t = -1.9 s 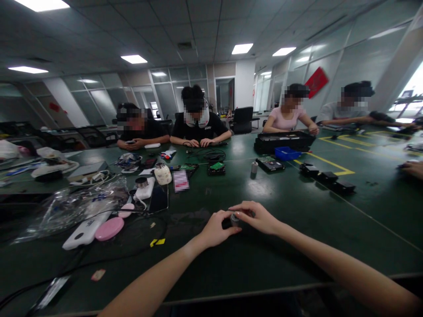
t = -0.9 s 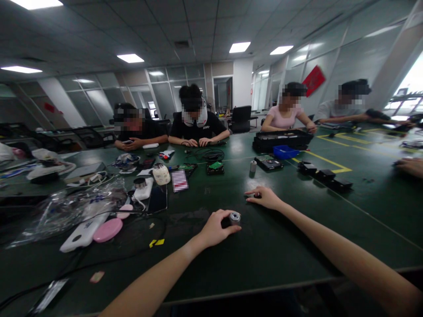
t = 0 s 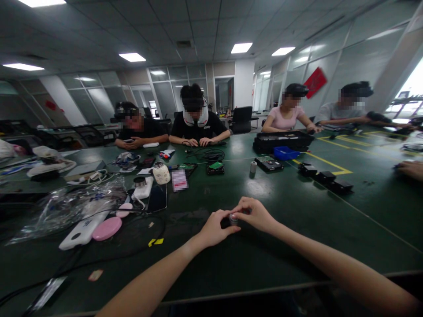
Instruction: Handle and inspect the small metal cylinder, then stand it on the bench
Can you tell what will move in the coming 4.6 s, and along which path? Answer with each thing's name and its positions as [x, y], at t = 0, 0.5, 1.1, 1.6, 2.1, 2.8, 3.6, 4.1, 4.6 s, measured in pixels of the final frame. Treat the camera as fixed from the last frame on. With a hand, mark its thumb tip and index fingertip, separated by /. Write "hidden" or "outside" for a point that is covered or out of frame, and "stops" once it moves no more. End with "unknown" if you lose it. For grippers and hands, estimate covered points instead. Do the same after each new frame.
right hand: [232, 216]/[231, 214] [232, 215]/[230, 214] [238, 204]/[236, 212] [237, 204]/[233, 205] [243, 202]/[242, 198] [233, 215]/[231, 214] [233, 214]/[233, 215] [234, 218]/[227, 213] [244, 196]/[240, 195]

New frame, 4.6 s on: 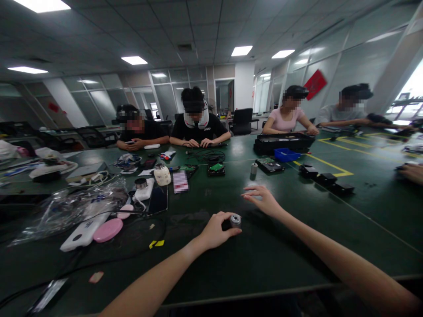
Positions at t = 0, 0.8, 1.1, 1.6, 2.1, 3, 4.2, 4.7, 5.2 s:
small metal cylinder: [235, 221] [234, 222] [235, 222] [234, 220] [226, 190] [223, 189] [220, 184] [220, 178] [222, 179]
left hand: [241, 232]/[240, 218] [241, 232]/[238, 218] [240, 232]/[238, 219] [240, 228]/[238, 215] [231, 196]/[232, 188] [227, 194]/[227, 185] [227, 191]/[226, 183] [224, 189]/[221, 176] [220, 183]/[221, 173]
right hand: [245, 198]/[241, 197] [236, 215]/[233, 213] [234, 217]/[232, 217] [236, 215]/[231, 214] [227, 187]/[227, 186] [234, 187]/[230, 184] [224, 181]/[220, 180] [225, 181]/[221, 174] [225, 184]/[223, 174]

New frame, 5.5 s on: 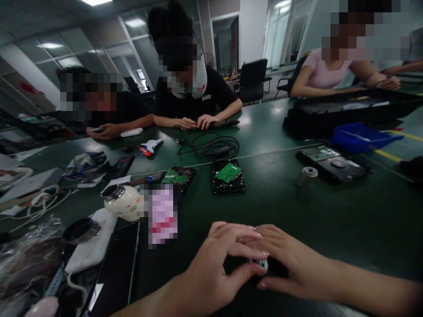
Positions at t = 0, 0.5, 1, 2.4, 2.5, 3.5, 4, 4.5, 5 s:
left hand: [260, 269]/[268, 256] [232, 226]/[226, 221] [236, 231]/[231, 226] [249, 248]/[237, 251] [233, 229]/[218, 237] [254, 270]/[263, 246] [235, 232]/[219, 230] [225, 230]/[216, 237] [259, 264]/[241, 279]

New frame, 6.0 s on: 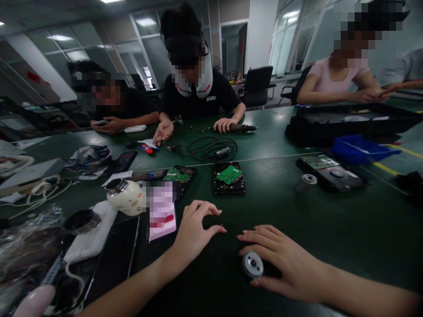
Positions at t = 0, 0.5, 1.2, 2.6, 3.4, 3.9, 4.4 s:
left hand: [224, 228]/[219, 218] [256, 259]/[242, 254] [265, 298]/[244, 229] [265, 295]/[254, 249] [256, 293]/[252, 246] [254, 253]/[254, 251] [237, 277]/[229, 243]
right hand: [257, 289]/[241, 256] [257, 289]/[241, 255] [267, 279]/[249, 243] [281, 225]/[292, 234] [256, 275]/[264, 272] [252, 289]/[242, 261] [255, 287]/[239, 255]

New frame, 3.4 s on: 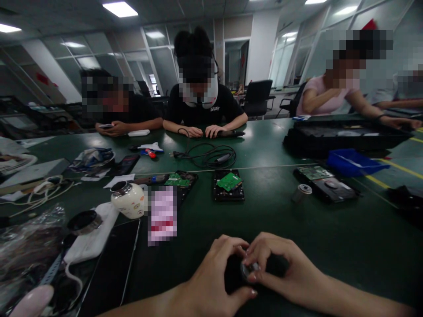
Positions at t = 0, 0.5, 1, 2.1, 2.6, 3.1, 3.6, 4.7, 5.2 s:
left hand: [252, 298]/[249, 251] [251, 258]/[251, 255] [235, 279]/[228, 247] [259, 268]/[256, 265] [259, 268]/[257, 268] [257, 276]/[263, 270] [223, 234]/[222, 230] [253, 270]/[246, 258] [252, 270]/[246, 256]
right hand: [252, 278]/[260, 276] [249, 294]/[240, 266] [251, 292]/[237, 261] [249, 291]/[242, 268] [248, 291]/[243, 271] [248, 291]/[242, 270] [249, 292]/[239, 262] stops

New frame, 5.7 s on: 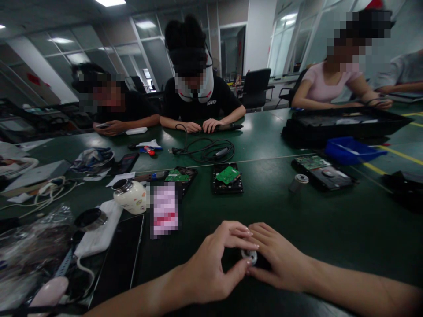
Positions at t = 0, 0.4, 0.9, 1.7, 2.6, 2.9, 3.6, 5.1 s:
left hand: [249, 262]/[256, 245] [251, 258]/[248, 248] [254, 256]/[244, 248] [258, 283]/[250, 236] [259, 284]/[253, 242] [259, 282]/[252, 244] stops
right hand: [247, 273]/[236, 249] [246, 273]/[237, 252] [246, 277]/[237, 252] [250, 255]/[251, 260] [266, 232]/[260, 229] [246, 252]/[243, 252] [249, 260]/[252, 255] [269, 228]/[266, 222]

